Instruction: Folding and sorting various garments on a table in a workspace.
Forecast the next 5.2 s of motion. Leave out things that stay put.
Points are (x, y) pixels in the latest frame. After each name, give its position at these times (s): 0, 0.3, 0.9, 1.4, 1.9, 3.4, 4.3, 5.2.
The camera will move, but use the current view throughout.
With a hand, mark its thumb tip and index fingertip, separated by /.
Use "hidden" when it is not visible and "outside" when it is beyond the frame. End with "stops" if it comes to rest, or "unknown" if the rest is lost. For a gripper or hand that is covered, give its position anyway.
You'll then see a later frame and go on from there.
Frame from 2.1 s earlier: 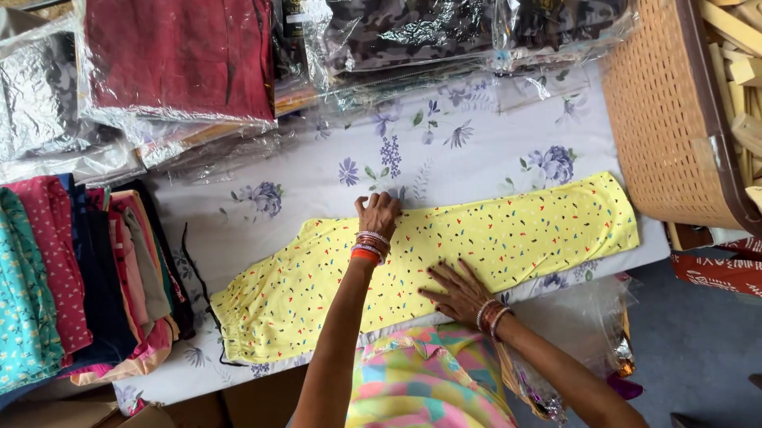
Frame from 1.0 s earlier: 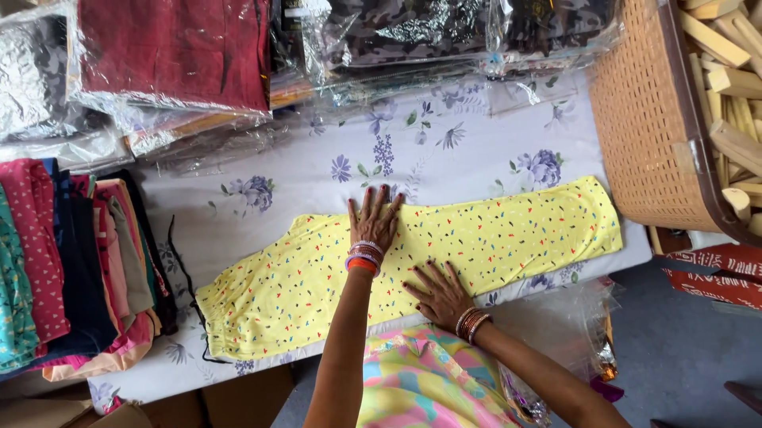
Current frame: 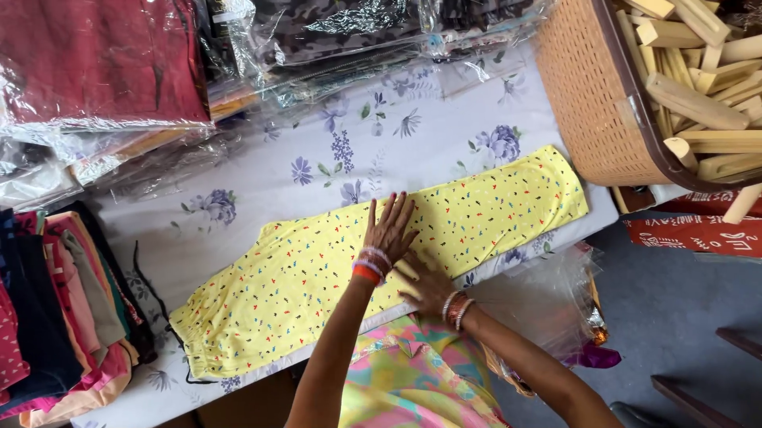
yellow patterned pants: (379, 259) (381, 254) (380, 252) (380, 250) (377, 249) (398, 254) (384, 253) (382, 246)
left hand: (416, 234)/(410, 200) (409, 244)/(404, 212) (453, 290)/(465, 257) (452, 285)/(463, 258) (469, 266)/(485, 243) (414, 253)/(402, 220) (354, 271)/(335, 246) (262, 218)/(252, 214)
right hand: (405, 292)/(397, 262) (494, 255)/(511, 228) (563, 215)/(564, 223) (571, 219)/(577, 222) (574, 221)/(583, 222) (504, 233)/(542, 208) (434, 252)/(448, 218) (496, 209)/(519, 183)

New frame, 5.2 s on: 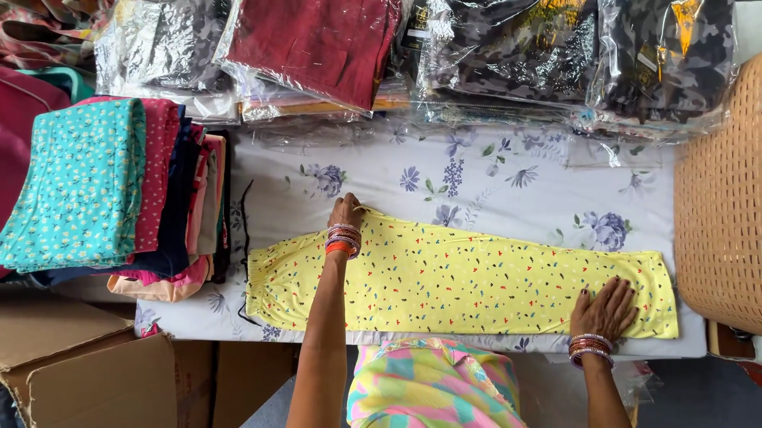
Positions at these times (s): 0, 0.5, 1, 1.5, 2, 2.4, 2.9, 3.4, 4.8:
yellow patterned pants: (458, 279) (460, 281) (463, 285) (463, 289) (461, 286) (459, 284) (453, 286) (463, 280) (475, 284)
left hand: (362, 210)/(356, 204) (361, 206)/(355, 202) (363, 233)/(359, 226) (380, 251)/(375, 235) (389, 260)/(381, 229) (353, 250)/(349, 228) (393, 264)/(377, 231) (412, 265)/(398, 229) (422, 266)/(412, 240)
right hand: (584, 292)/(618, 276) (585, 293)/(620, 278) (585, 294)/(621, 279) (584, 292)/(617, 278) (394, 265)/(401, 231) (385, 263)/(390, 231) (387, 270)/(389, 235) (570, 277)/(595, 254) (654, 307)/(699, 310)

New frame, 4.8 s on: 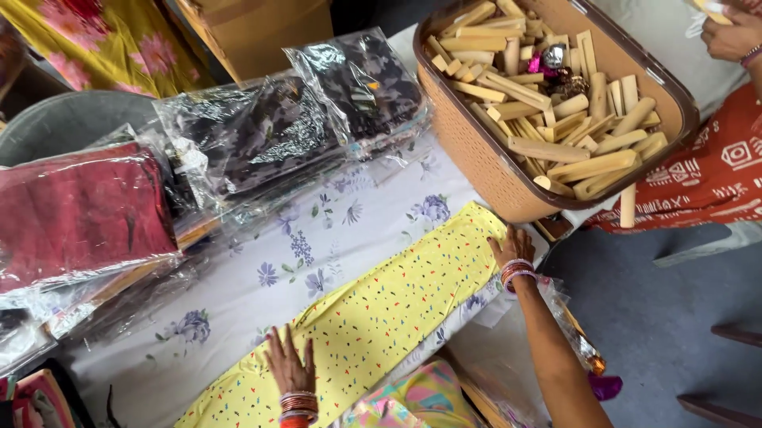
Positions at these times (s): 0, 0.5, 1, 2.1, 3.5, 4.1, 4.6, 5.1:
yellow patterned pants: (363, 319) (344, 334) (300, 377) (348, 339) (335, 325) (331, 335) (315, 343) (313, 346)
left hand: (310, 338)/(288, 323) (357, 330)/(357, 318) (340, 316)/(339, 312) (487, 262)/(489, 264) (308, 351)/(286, 324) (312, 377)/(287, 350) (330, 336)/(300, 318) (269, 353)/(247, 338)
right hand: (488, 239)/(510, 221) (461, 246)/(473, 234) (367, 390)/(358, 369) (390, 290)/(403, 253) (416, 315)/(403, 296) (405, 330)/(408, 314) (350, 332)/(340, 303) (375, 271)/(381, 239)

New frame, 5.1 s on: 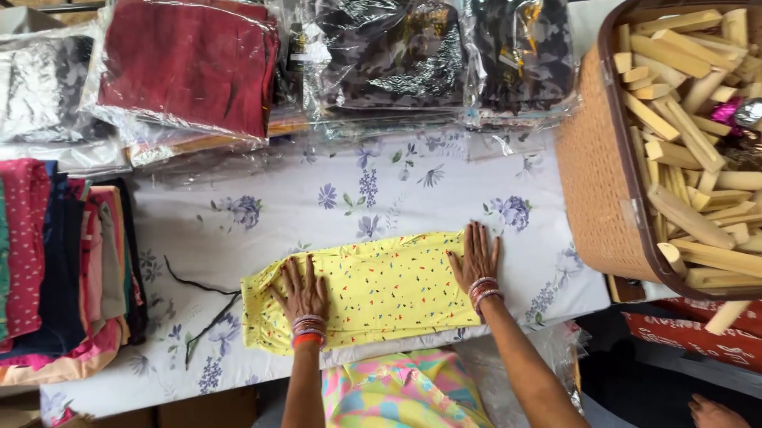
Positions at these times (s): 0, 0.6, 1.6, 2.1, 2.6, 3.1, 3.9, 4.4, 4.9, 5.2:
yellow patterned pants: (363, 292) (366, 293) (372, 291) (369, 287) (371, 291) (371, 290) (324, 295) (319, 295) stops
left hand: (321, 279)/(308, 256) (390, 298)/(373, 269) (338, 273)/(327, 250) (329, 269)/(317, 247) (374, 280)/(350, 255) (391, 295)/(383, 275) (373, 345)/(383, 336) (343, 366)/(351, 350) (298, 297)/(286, 272) (273, 299)/(246, 289)
right hand: (450, 253)/(471, 225) (406, 289)/(419, 257) (451, 248)/(469, 221) (466, 239)/(486, 214) (463, 270)/(484, 250) (464, 280)/(478, 269) (293, 309)/(299, 277) (307, 309)/(300, 288) (345, 315)/(345, 280) (360, 303)/(370, 272)

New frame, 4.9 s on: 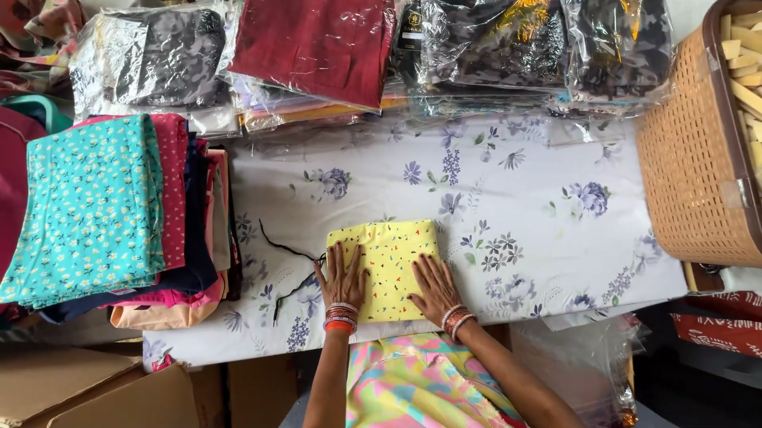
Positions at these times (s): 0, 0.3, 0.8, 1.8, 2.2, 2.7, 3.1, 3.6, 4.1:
yellow patterned pants: (385, 270) (383, 272) (394, 266) (431, 260) (435, 263) (428, 256) (432, 258) (424, 263) (432, 260)
left hand: (367, 270)/(357, 244) (342, 269)/(316, 257) (358, 271)/(343, 270) (412, 242)/(396, 218) (418, 241)/(397, 217) (411, 273)/(401, 245) (431, 262)/(414, 233) (400, 245)/(391, 221) (400, 260)/(378, 236)
right hand: (410, 293)/(415, 259) (427, 283)/(439, 253) (437, 263)/(455, 225) (455, 224)/(472, 198) (461, 216)/(485, 193) (469, 292)/(476, 260) (458, 267)/(472, 235) (451, 228)/(463, 199) (464, 239)/(475, 211)

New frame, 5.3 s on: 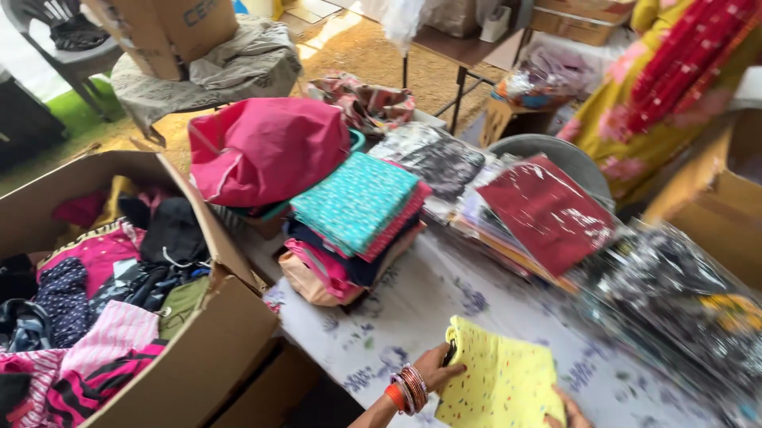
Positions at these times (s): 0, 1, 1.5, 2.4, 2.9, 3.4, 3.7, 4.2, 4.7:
yellow patterned pants: (500, 380) (357, 177) stops
olive green garment: (183, 307) (183, 307) (183, 307) (191, 306) (216, 303) (214, 301) (196, 295) (133, 249) (325, 382)
left hand: (465, 367)/(451, 359) (363, 231)/(349, 233) (306, 261)/(297, 258) (225, 285)/(212, 262) (199, 285)/(199, 275) (195, 278)/(196, 272) (167, 262)/(168, 260) (56, 230)/(58, 239) (280, 327)/(287, 326)
right hand: (546, 409)/(554, 381) (416, 177)/(405, 166) (473, 245)/(478, 233) (446, 338)/(449, 320) (446, 339)/(449, 319) (446, 336)/(449, 314) (444, 339)/(445, 318) (440, 335)/(434, 322) (368, 360)/(362, 330)

